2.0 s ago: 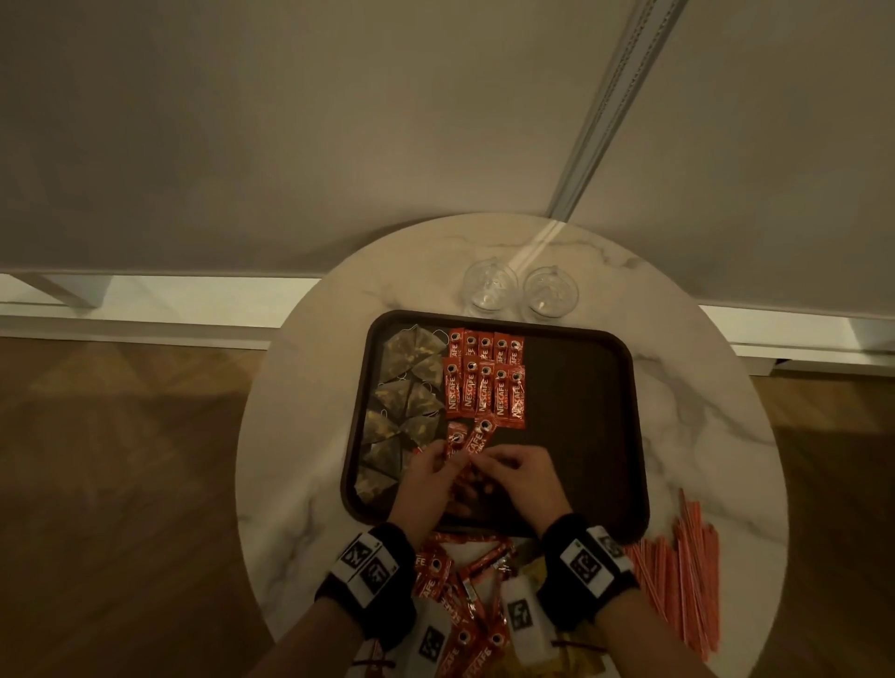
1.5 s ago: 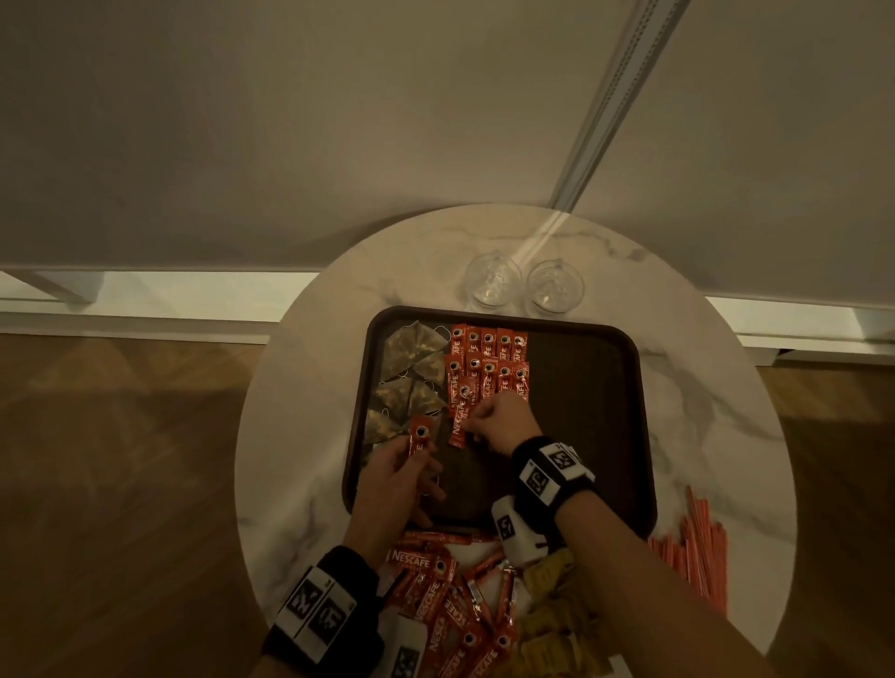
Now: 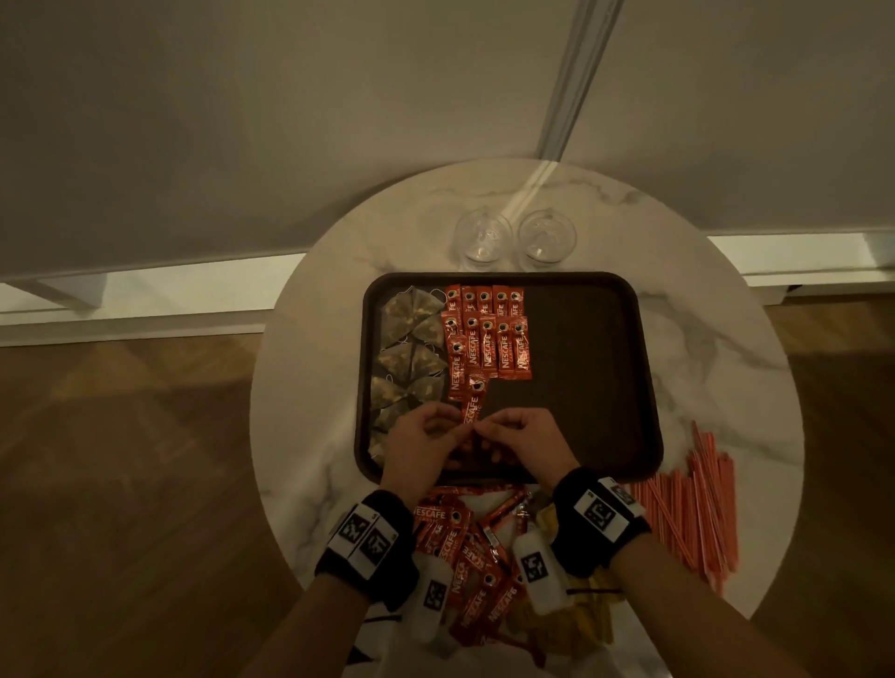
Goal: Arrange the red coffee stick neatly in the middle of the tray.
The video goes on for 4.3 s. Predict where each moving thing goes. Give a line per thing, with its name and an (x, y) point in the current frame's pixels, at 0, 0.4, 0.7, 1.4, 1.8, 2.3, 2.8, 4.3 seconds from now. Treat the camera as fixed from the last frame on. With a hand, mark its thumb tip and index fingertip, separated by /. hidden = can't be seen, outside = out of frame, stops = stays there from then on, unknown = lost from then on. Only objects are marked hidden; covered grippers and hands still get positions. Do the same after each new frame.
red Nescafe coffee stick: (473, 408) (486, 389) (474, 373) stops
red Nescafe coffee stick: hidden hidden hidden hidden hidden (409, 611) (483, 639) (607, 618)
left hand: (468, 423)/(461, 414) (438, 409)/(440, 401) (379, 441)/(391, 441) (413, 570)/(387, 550) (442, 592)/(399, 539) (412, 623)/(408, 612) (500, 654)/(478, 621) (460, 536)/(448, 516)
right hand: (477, 424)/(475, 430) (493, 394)/(492, 398) (482, 377)/(481, 382) (525, 406)/(522, 425) (532, 534)/(532, 561) (535, 606)/(542, 638) (501, 633)/(498, 635) (612, 606)/(603, 594)

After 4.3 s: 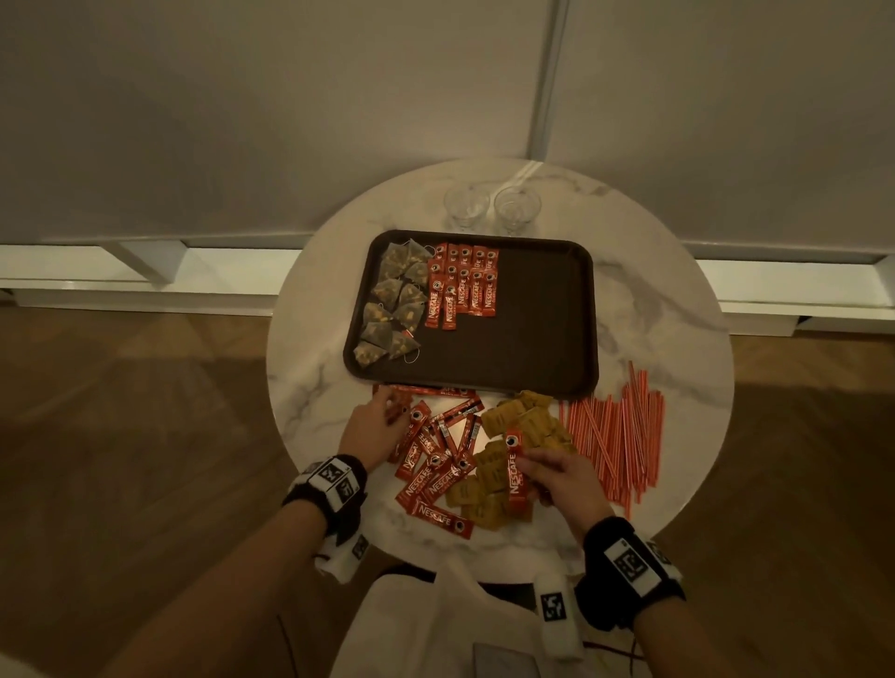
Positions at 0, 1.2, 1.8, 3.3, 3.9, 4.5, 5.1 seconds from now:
red Nescafe coffee stick: (515, 468) (471, 324) (463, 314) stops
red Nescafe coffee stick: (394, 410) (389, 387) (400, 368) (478, 318) (475, 311) stops
red Nescafe coffee stick: hidden hidden hidden (432, 350) (443, 350) (474, 347) (491, 318)
red Nescafe coffee stick: hidden hidden hidden (408, 335) (414, 331) (429, 342) (422, 356)
left hand: (413, 411)/(407, 399) (411, 387)/(415, 382) (416, 364)/(417, 367) (437, 342)/(436, 331) (443, 339)/(436, 332) (444, 343)/(449, 349) (414, 338)/(446, 362)
right hand: (521, 462)/(516, 455) (474, 316)/(475, 316) (466, 305)/(469, 307) (481, 325)/(482, 324) (481, 314)/(476, 324) (479, 352)/(480, 353) (494, 322)/(493, 323)

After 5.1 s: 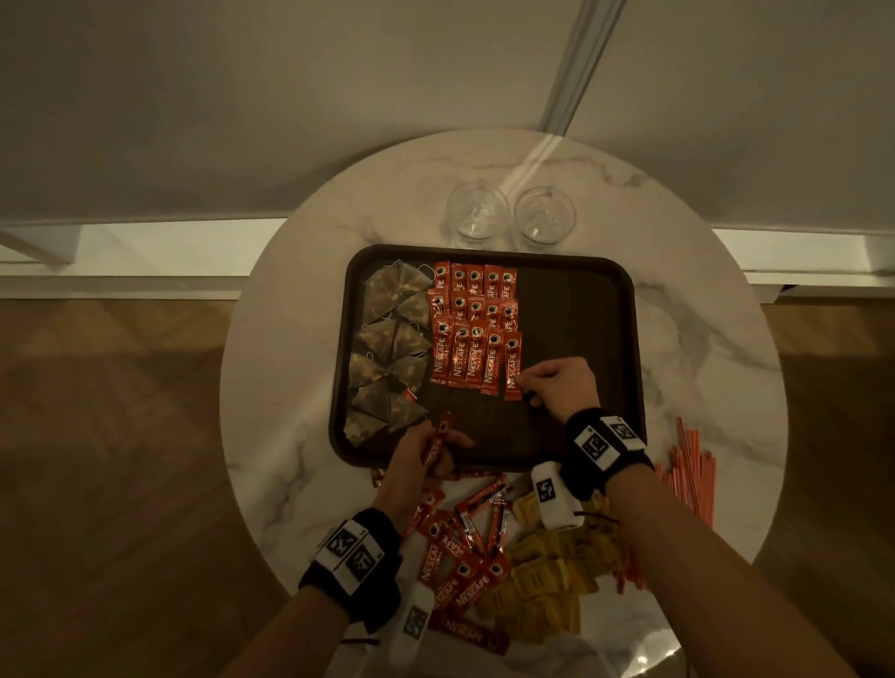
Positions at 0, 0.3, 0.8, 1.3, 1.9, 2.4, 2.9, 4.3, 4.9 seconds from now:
red Nescafe coffee stick: (436, 442) (428, 435) (426, 406) (437, 458) (439, 394) (443, 383) (440, 381) stops
left hand: (424, 418)/(467, 446) (425, 409)/(463, 430) (416, 384)/(458, 381) (444, 441)/(449, 427) (442, 361)/(448, 358) (450, 345)/(456, 338) (439, 351)/(439, 348) (402, 527)/(402, 525) (405, 542)/(400, 543)
right hand: (518, 376)/(518, 379) (514, 371)/(518, 377) (452, 437)/(446, 452) (447, 487)/(446, 490) (445, 416)/(443, 427) (448, 394)/(448, 404) (458, 394)/(462, 402) (469, 545)/(478, 546) (495, 548)/(496, 526)

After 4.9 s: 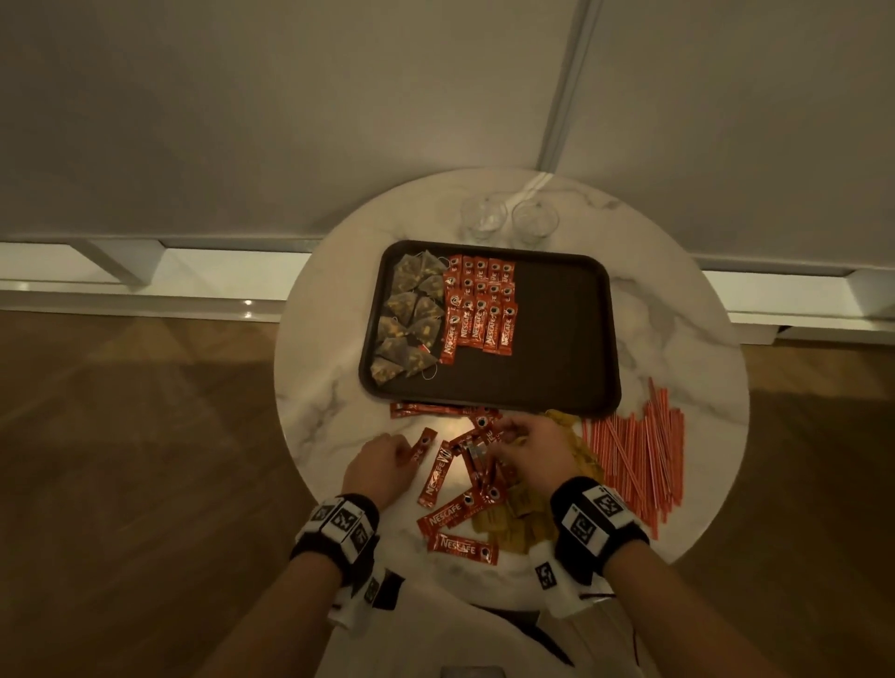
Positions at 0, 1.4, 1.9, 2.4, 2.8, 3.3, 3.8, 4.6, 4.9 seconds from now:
red Nescafe coffee stick: (482, 435) (470, 347) (466, 344) (461, 346) (463, 343) stops
red Nescafe coffee stick: (418, 450) (439, 388) (434, 388) (432, 380) (432, 376) (441, 346) (457, 358) (480, 341) (479, 340)
red Nescafe coffee stick: hidden (423, 405) (419, 408) (421, 403) (422, 398) (432, 378) (443, 358) (435, 385) (440, 382)
left hand: (415, 458)/(411, 460) (436, 395)/(438, 394) (435, 395)/(437, 395) (433, 385)/(437, 385) (434, 380)/(437, 379) (443, 354)/(441, 351) (456, 368)/(449, 354) (437, 387)/(439, 378) (442, 383)/(443, 374)
right hand: (487, 444)/(489, 429) (474, 353)/(474, 355) (468, 347)/(469, 350) (463, 343)/(469, 337) (465, 347)/(470, 346) (465, 334)/(460, 351) (459, 381)/(458, 378) (484, 355)/(484, 353) (481, 354)/(483, 351)

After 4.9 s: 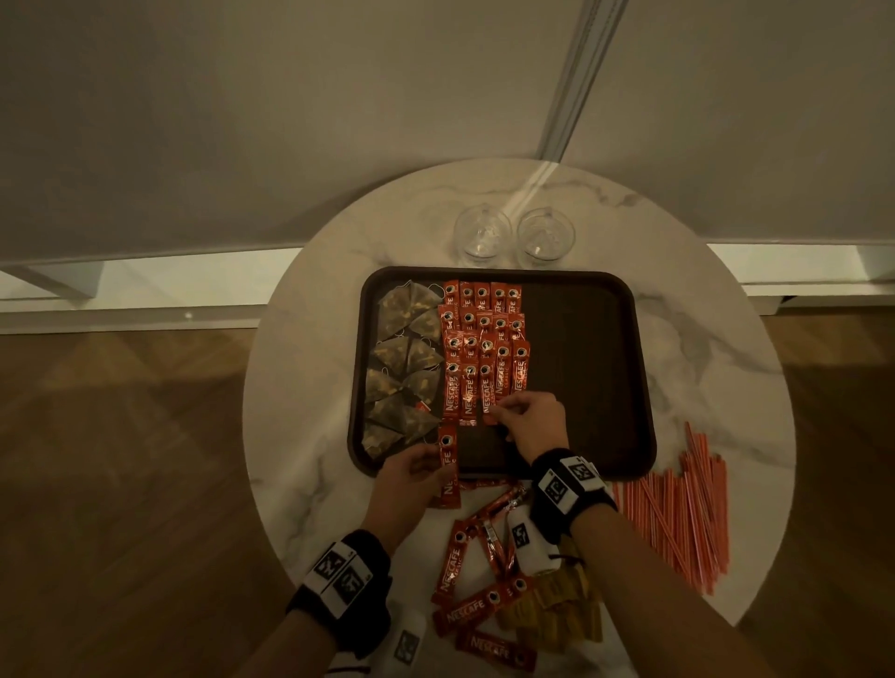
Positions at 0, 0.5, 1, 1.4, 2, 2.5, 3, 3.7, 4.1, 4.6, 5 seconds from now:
red Nescafe coffee stick: (447, 463) (459, 434) (506, 418) (514, 401) (505, 391) stops
red Nescafe coffee stick: hidden hidden hidden hidden hidden (508, 593) (512, 585) (536, 568) (514, 527) (508, 472) (539, 408)
red Nescafe coffee stick: (468, 611) (468, 611) (468, 611) (468, 611) (468, 611) (468, 611) (468, 611) (452, 600) (496, 535) (498, 502) (484, 469)
red Nescafe coffee stick: (453, 559) (453, 559) (453, 559) (453, 559) (453, 559) (455, 558) (453, 585) (457, 577) (480, 522) (490, 472) (468, 448)
left hand: (451, 463)/(451, 450) (454, 438)/(454, 422) (465, 427)/(472, 417) (445, 461)/(458, 463) (430, 501)/(448, 504) (462, 552)/(445, 535) (449, 588)/(446, 581) (464, 586)/(457, 569) (489, 520)/(495, 503) (500, 473)/(501, 459) (478, 449)/(485, 443)
right hand: (491, 409)/(494, 408) (491, 445)/(487, 450) (511, 441)/(509, 440) (521, 418)/(521, 419) (527, 405)/(525, 413) (585, 521)/(575, 536) (510, 588)/(529, 589) (539, 558)/(540, 556) (532, 506)/(532, 496) (520, 479)/(516, 477) (548, 409)/(546, 412)

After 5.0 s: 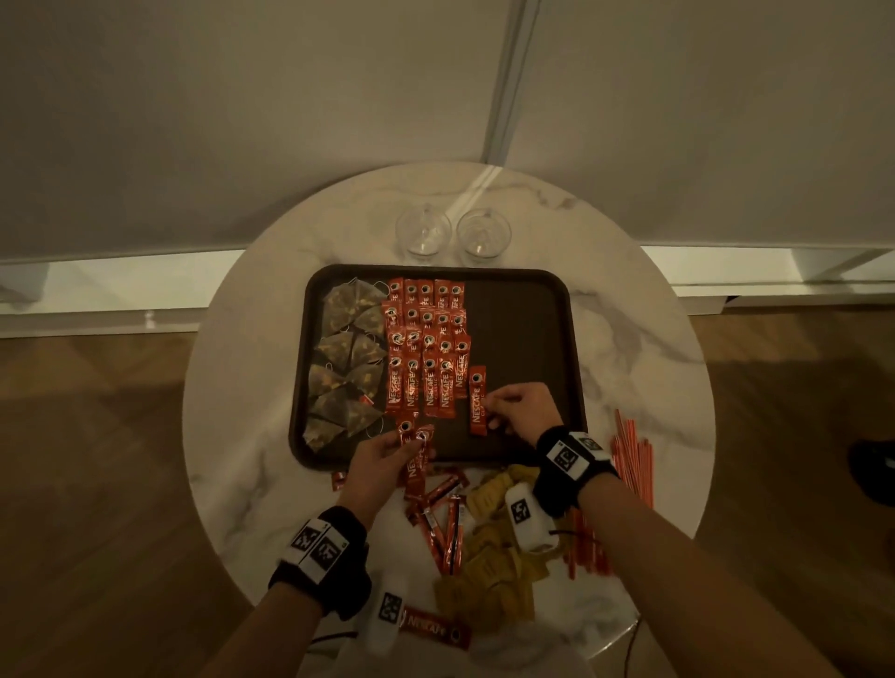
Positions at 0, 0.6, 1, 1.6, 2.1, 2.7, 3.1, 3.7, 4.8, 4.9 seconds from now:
red Nescafe coffee stick: (477, 400) (462, 389) stops
red Nescafe coffee stick: (420, 459) (417, 454) (410, 438) (402, 418) (397, 406) stops
red Nescafe coffee stick: (406, 439) (402, 439) (391, 425) (357, 411) (363, 432) (389, 437) (415, 412) stops
red Nescafe coffee stick: (454, 533) (454, 533) (454, 533) (454, 533) (454, 533) (454, 533) (454, 533) (454, 533) (438, 544) (449, 531)
red Nescafe coffee stick: (432, 537) (432, 537) (432, 537) (432, 537) (432, 537) (432, 537) (432, 537) (432, 537) (397, 551) (390, 536)
red Nescafe coffee stick: (438, 493) (438, 493) (438, 493) (438, 493) (438, 493) (438, 493) (438, 493) (438, 493) (377, 533) (367, 542)
left hand: (415, 440)/(423, 435) (410, 438)/(417, 431) (403, 424)/(404, 409) (362, 411)/(365, 403) (363, 438)/(368, 431) (385, 410)/(398, 411) (393, 441)/(404, 441) (389, 474)/(396, 481) (381, 542)/(374, 550) (368, 533)/(376, 537)
right hand: (485, 400)/(484, 403) (473, 387)/(473, 393) (462, 394)/(460, 401) (411, 417)/(410, 422) (403, 403)/(404, 416) (398, 439)/(393, 442) (421, 414)/(421, 421) (453, 415)/(453, 431) (437, 543)/(445, 550) (446, 536)/(454, 541)

